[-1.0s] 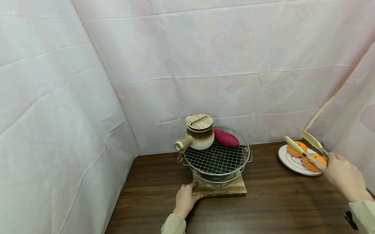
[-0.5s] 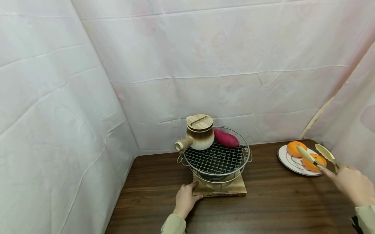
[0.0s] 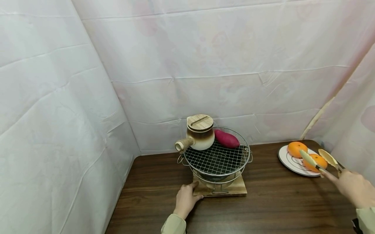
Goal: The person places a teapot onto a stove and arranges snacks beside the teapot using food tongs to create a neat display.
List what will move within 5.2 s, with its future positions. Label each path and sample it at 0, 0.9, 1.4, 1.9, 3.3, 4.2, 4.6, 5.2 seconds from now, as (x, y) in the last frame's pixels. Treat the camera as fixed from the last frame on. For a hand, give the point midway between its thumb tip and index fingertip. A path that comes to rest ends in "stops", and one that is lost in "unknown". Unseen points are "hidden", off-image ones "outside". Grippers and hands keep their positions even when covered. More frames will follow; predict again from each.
metal food tongs with cream tips: (323, 164) (324, 169) (324, 168) (324, 168) (306, 151) (278, 149) (259, 152) (237, 160)
orange mandarin: (315, 162) (315, 162) (316, 162) (316, 162) (294, 140) (259, 136) (241, 141) (220, 151)

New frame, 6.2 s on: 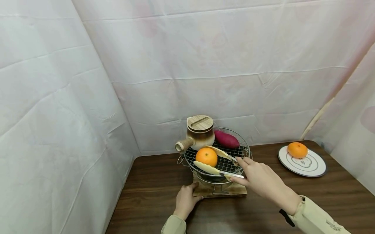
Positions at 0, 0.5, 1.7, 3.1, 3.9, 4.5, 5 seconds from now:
metal food tongs with cream tips: (223, 165) (223, 165) (242, 149) (299, 146) (312, 156) (314, 160) (312, 163)
right hand: (233, 170) (234, 169) (255, 155) (311, 156) (323, 172) stops

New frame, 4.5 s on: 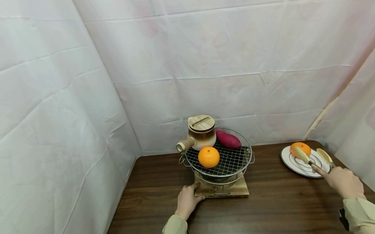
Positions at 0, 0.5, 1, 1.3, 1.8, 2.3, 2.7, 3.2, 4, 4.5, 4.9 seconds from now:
metal food tongs with cream tips: (318, 161) (315, 164) (312, 163) (310, 162) (307, 162) (310, 162) (316, 161) (322, 156) (299, 153) (282, 157) (267, 161)
orange mandarin: (301, 150) (301, 150) (301, 150) (301, 150) (301, 151) (302, 150) (308, 149) (311, 141) (284, 136) (263, 140) (244, 145)
right hand: (327, 176) (326, 175) (323, 174) (319, 171) (315, 171) (316, 172) (325, 172) (334, 172) (314, 165) (295, 168) (277, 170)

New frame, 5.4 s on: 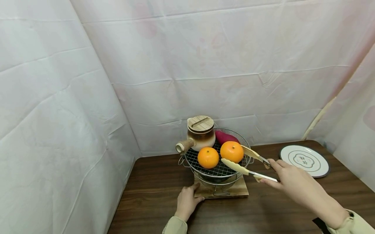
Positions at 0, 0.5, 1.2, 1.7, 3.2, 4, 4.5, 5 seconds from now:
metal food tongs with cream tips: (253, 165) (250, 166) (251, 163) (269, 148) (273, 158) (270, 163) stops
right hand: (265, 173) (263, 174) (266, 170) (282, 158) (280, 169) (276, 174) stops

